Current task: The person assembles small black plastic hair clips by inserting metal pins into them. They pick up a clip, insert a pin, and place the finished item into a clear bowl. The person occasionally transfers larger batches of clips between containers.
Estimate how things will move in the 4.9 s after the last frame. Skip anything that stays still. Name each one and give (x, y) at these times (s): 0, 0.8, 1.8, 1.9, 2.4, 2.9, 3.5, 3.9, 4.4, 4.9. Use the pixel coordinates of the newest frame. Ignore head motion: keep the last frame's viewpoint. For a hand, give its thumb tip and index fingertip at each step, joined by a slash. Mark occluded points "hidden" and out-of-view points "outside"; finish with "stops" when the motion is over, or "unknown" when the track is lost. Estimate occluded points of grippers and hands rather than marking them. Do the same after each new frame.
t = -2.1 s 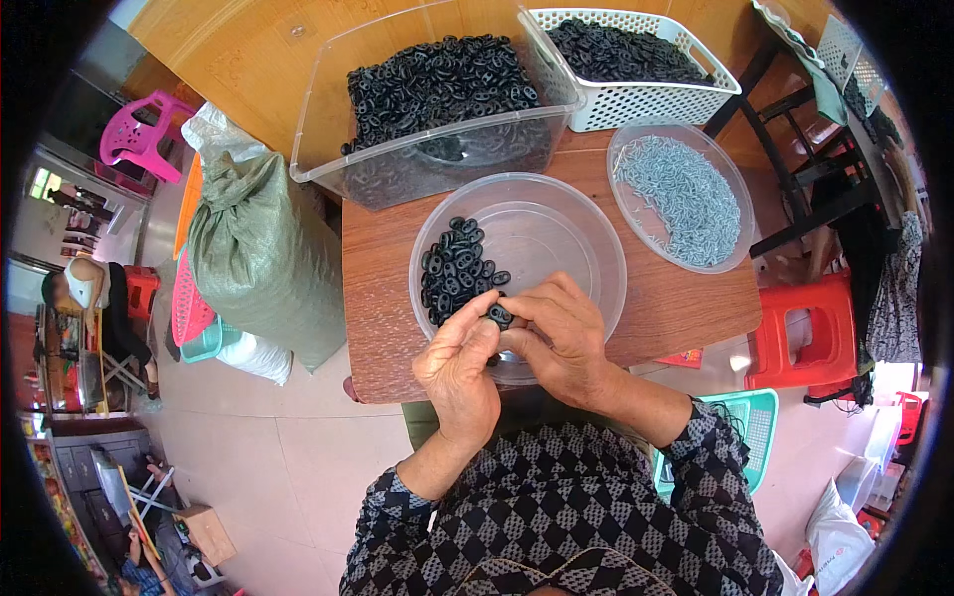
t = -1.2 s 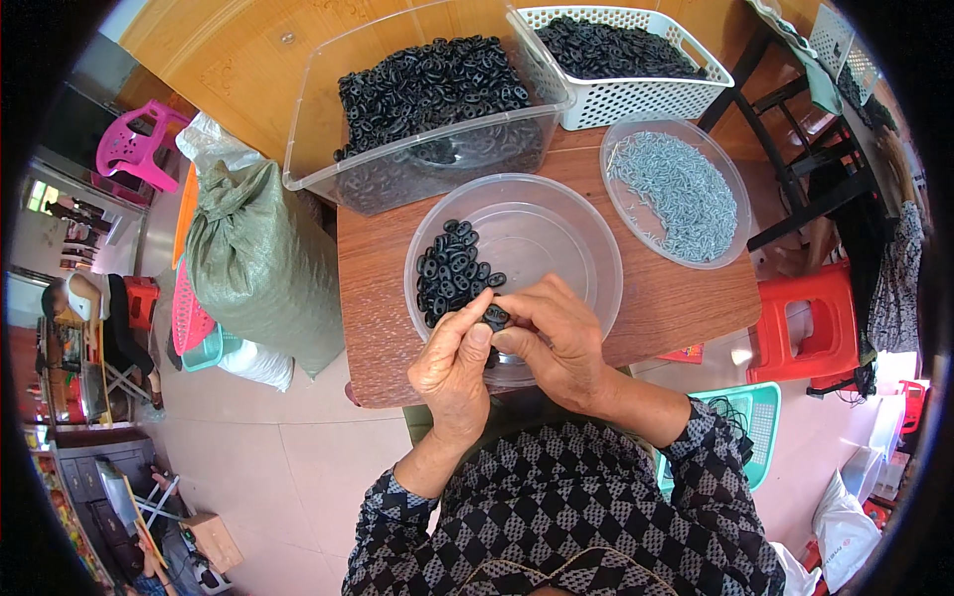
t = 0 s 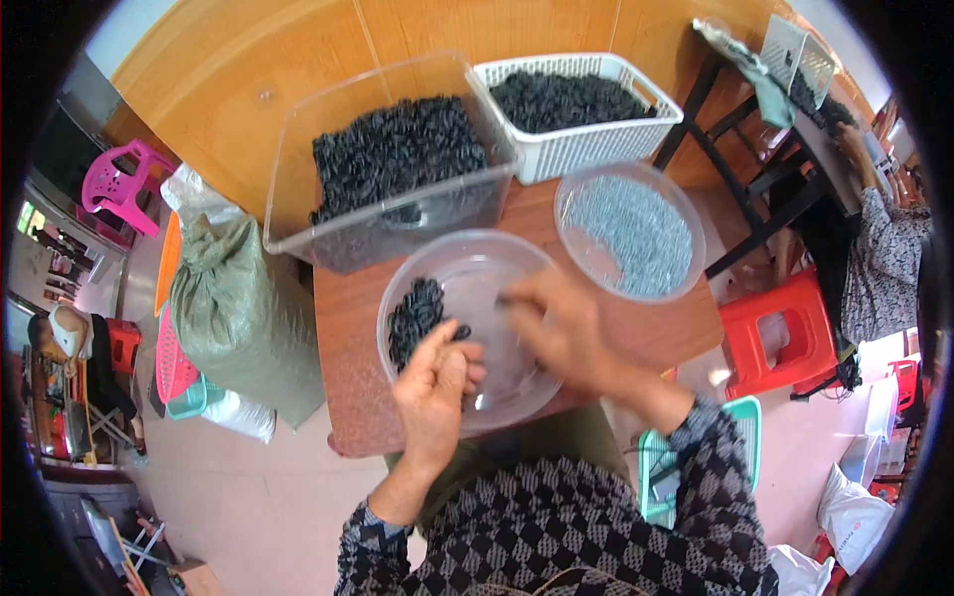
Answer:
black oval plastic clip: hidden (549, 360) (509, 349) (507, 348) (510, 365) (500, 359) hidden hidden hidden hidden
small metal pin: hidden hidden hidden hidden hidden hidden (506, 323) (508, 333) (511, 345) hidden
left hand: (461, 348)/(458, 321) (520, 377)/(533, 362) (510, 352)/(508, 349) (510, 351)/(508, 350) (510, 365)/(510, 363) (500, 358)/(497, 355) (493, 343)/(493, 325) (503, 345)/(510, 333) (509, 355)/(508, 353) (508, 334)/(508, 343)
right hand: (521, 302)/(520, 283) (560, 281)/(554, 274) (628, 254)/(625, 250) (632, 249)/(628, 245) (600, 250)/(595, 248) (602, 251)/(602, 250) (525, 332)/(513, 312) (524, 342)/(511, 329) (516, 341)/(509, 322) (531, 326)/(526, 317)

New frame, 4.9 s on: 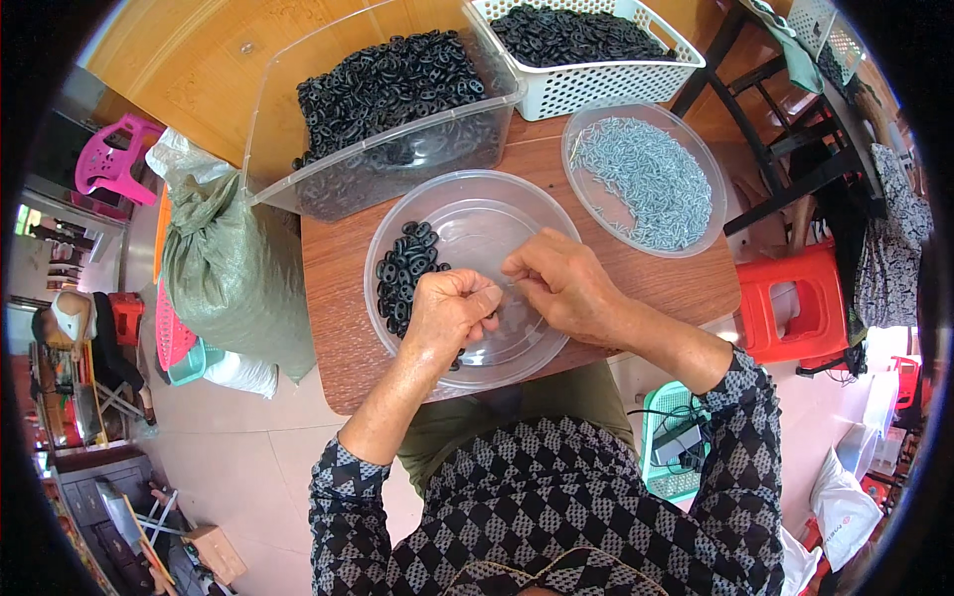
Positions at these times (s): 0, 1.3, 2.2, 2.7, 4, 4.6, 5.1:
left hand: (499, 290)/(499, 299) (488, 310)/(492, 306) (469, 309)/(475, 301) (472, 310)/(475, 298) (475, 311)/(479, 308) stops
right hand: (523, 281)/(517, 271) (512, 313)/(516, 309) (497, 311)/(494, 310) (499, 310)/(498, 306) (498, 315)/(495, 314) stops

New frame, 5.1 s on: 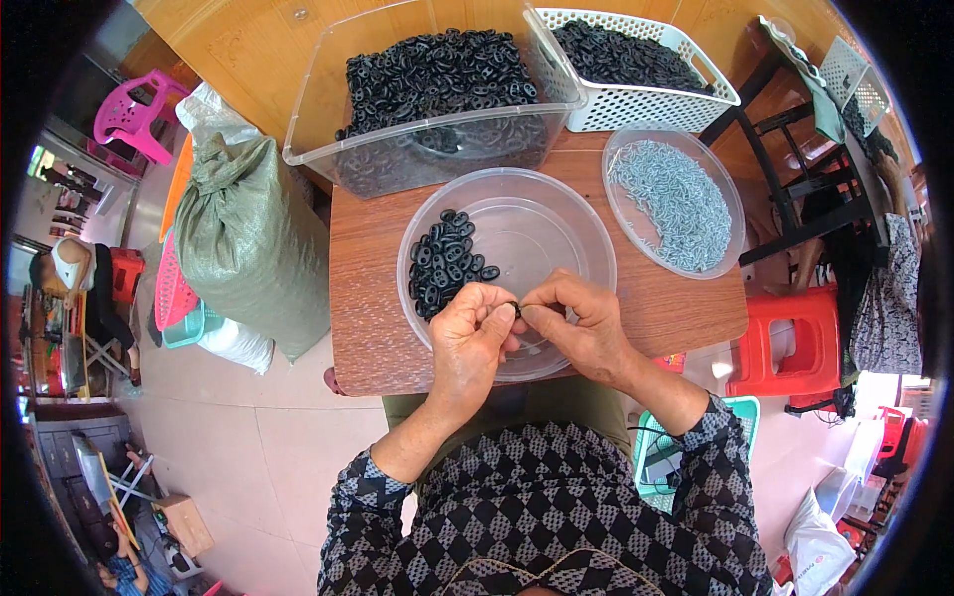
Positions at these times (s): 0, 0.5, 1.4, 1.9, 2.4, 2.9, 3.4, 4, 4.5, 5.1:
black oval plastic clip: (514, 308) (494, 302) (457, 291) (461, 294) (489, 292) stops
black oval clip half: hidden hidden hidden (499, 311) (507, 297) (509, 282) (502, 284) (499, 283) (494, 290) (493, 294)
left hand: (509, 305)/(513, 305) (512, 306)/(517, 306) (445, 287)/(450, 280) (450, 289)/(453, 286) (476, 289)/(482, 280) (480, 295)/(489, 286) (484, 297)/(490, 290) (486, 295)/(487, 281) stops
right hand: (532, 313)/(532, 311) (524, 312)/(536, 315) (496, 329)/(504, 316) (509, 318)/(511, 307) (517, 293)/(503, 290) (524, 274)/(511, 277) (514, 278)/(510, 282) (510, 279)/(506, 276) (508, 291)/(499, 284) (501, 321)/(497, 289)

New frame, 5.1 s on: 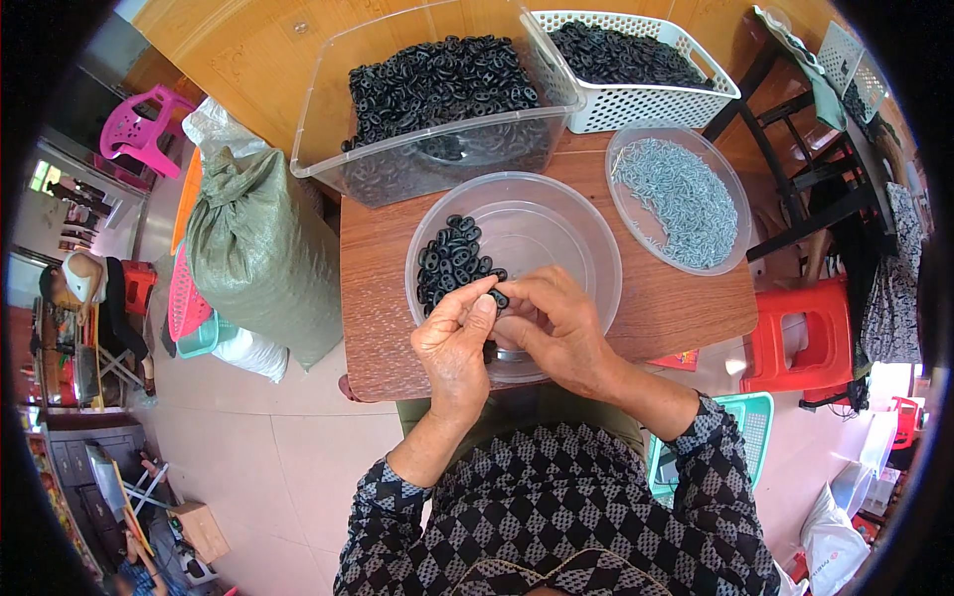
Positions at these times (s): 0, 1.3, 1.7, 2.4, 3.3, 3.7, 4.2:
black oval plastic clip: (498, 299) (505, 302) (506, 306) (508, 310) (509, 321) (506, 316) (510, 324)
black oval clip half: (499, 298) (507, 302) (507, 305) (510, 308) (509, 321) (506, 316) (510, 324)
left hand: (488, 298)/(492, 278) (496, 311)/(498, 282) (496, 314)/(498, 289) (500, 318)/(498, 292) (506, 329)/(504, 303) (499, 328)/(495, 292) (504, 334)/(498, 296)
right hand: (508, 324)/(503, 293) (513, 325)/(513, 292) (512, 325)/(512, 292) (511, 330)/(516, 292) (516, 335)/(524, 307) (504, 342)/(516, 304) (505, 347)/(519, 308)

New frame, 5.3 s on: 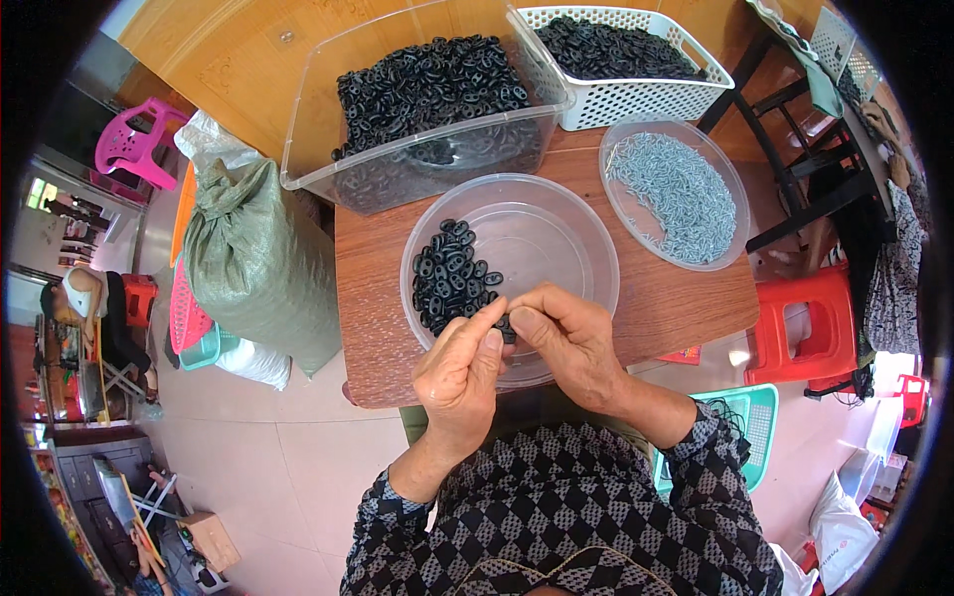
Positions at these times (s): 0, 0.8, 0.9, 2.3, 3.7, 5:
black oval plastic clip: (507, 326) (503, 323) (504, 324) (501, 335) (648, 158) hidden
black oval clip half: (507, 326) (503, 323) (504, 324) (501, 335) (648, 158) hidden
left hand: (495, 331)/(500, 300) (494, 331)/(494, 298) (494, 332)/(493, 299) (488, 342)/(489, 319) (442, 338)/(443, 320) (455, 340)/(456, 325)
right hand: (519, 313)/(514, 319) (506, 349)/(507, 305) (505, 349)/(507, 307) (504, 351)/(509, 322) (658, 158)/(657, 178) (554, 311)/(551, 295)

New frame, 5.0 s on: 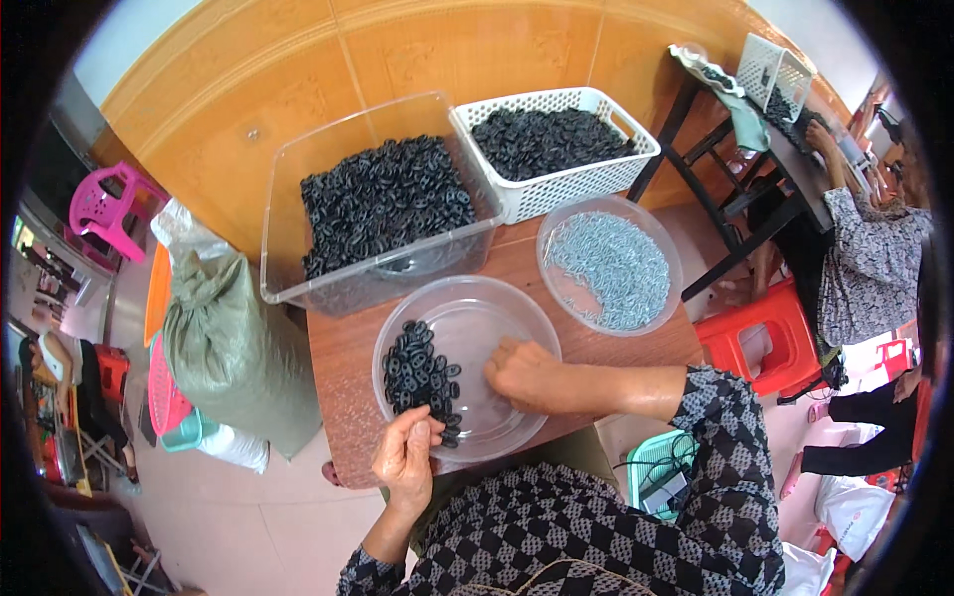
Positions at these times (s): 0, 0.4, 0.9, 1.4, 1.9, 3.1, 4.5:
handful of black plastic clips: hidden hidden hidden hidden hidden (387, 208) (380, 163)
left hand: (424, 423)/(423, 409) (431, 425)/(430, 412) (355, 382)/(354, 366) (320, 277)/(313, 261) (337, 196)/(314, 198) (363, 170)/(373, 203) (362, 128)/(368, 138)
right hand: (507, 387)/(503, 374) (507, 391)/(504, 380) (499, 424)/(495, 411) (506, 410)/(509, 401) (414, 157)/(431, 166) (384, 173)/(414, 189) (369, 128)/(372, 144)

